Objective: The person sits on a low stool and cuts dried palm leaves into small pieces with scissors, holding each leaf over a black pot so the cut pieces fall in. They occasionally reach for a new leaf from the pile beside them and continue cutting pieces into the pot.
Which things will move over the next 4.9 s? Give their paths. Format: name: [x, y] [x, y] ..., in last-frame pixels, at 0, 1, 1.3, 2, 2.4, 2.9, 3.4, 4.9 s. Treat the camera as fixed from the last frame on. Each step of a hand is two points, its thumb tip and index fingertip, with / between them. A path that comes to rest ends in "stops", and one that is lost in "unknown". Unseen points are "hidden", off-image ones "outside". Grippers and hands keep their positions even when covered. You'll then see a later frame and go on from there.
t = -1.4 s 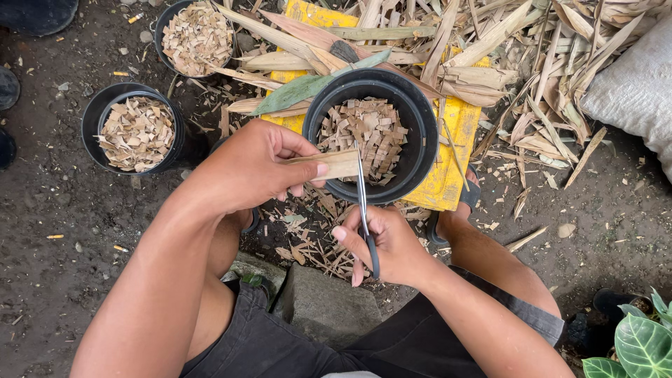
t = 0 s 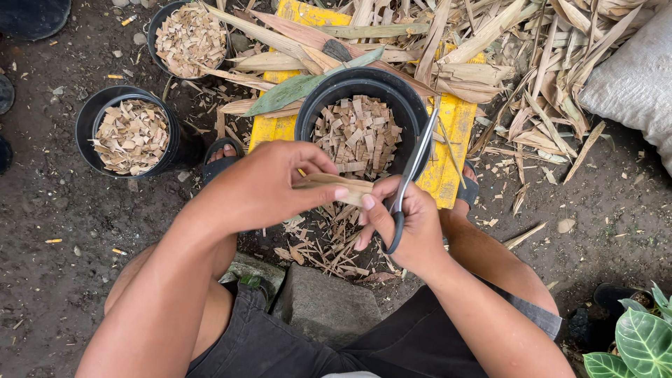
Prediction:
black-handled scissors: [405, 184] [361, 208] [359, 212] [410, 182] [370, 205] [362, 209] [355, 216] [422, 171]
short tan dried leaf piece: [338, 189] [335, 151] [331, 154] [356, 185] [344, 149] [339, 155] [338, 169] hidden
left hand: [338, 197]/[337, 179] [328, 156]/[321, 161] [330, 157]/[326, 161] [349, 192]/[347, 187] [331, 156]/[328, 154] [331, 161]/[327, 160] [339, 166]/[338, 163] [287, 91]/[282, 79]
right hand: [369, 202]/[370, 199] [340, 234]/[341, 241] [338, 238]/[339, 244] [370, 198]/[374, 194] [345, 229]/[335, 223] [340, 234]/[343, 241] [335, 246]/[336, 250] [396, 185]/[387, 195]

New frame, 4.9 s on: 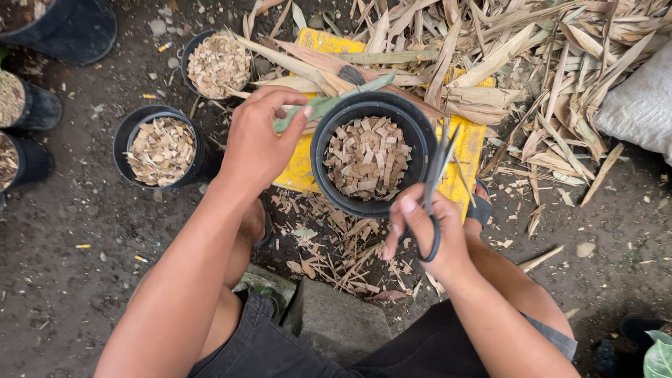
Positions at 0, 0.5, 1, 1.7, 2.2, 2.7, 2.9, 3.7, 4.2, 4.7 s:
black-handled scissors: [433, 189] [458, 186] [483, 172] [470, 130] [454, 134] [465, 136] [434, 138] [387, 217] [382, 222] [381, 220]
long dried palm leaf: [363, 77] [363, 77] [380, 72] [327, 111] [341, 100] [353, 121] [345, 160] [297, 158] [306, 171] [319, 169]
left hand: [306, 112]/[301, 102] [320, 67]/[333, 48] [314, 43]/[324, 45] [243, 121]/[254, 108] [224, 127]/[238, 109] [294, 163]/[242, 57] [330, 166]/[327, 118] [336, 160]/[341, 153] [340, 172]/[344, 167] [347, 172]/[342, 156]
right hand: [407, 202]/[398, 212] [427, 189]/[422, 201] [452, 174]/[443, 188] [448, 124]/[426, 120] [450, 125]/[421, 112] [429, 135]/[425, 129] [382, 163]/[386, 156] [373, 240]/[363, 250] [367, 239]/[365, 256] [362, 239]/[365, 258]

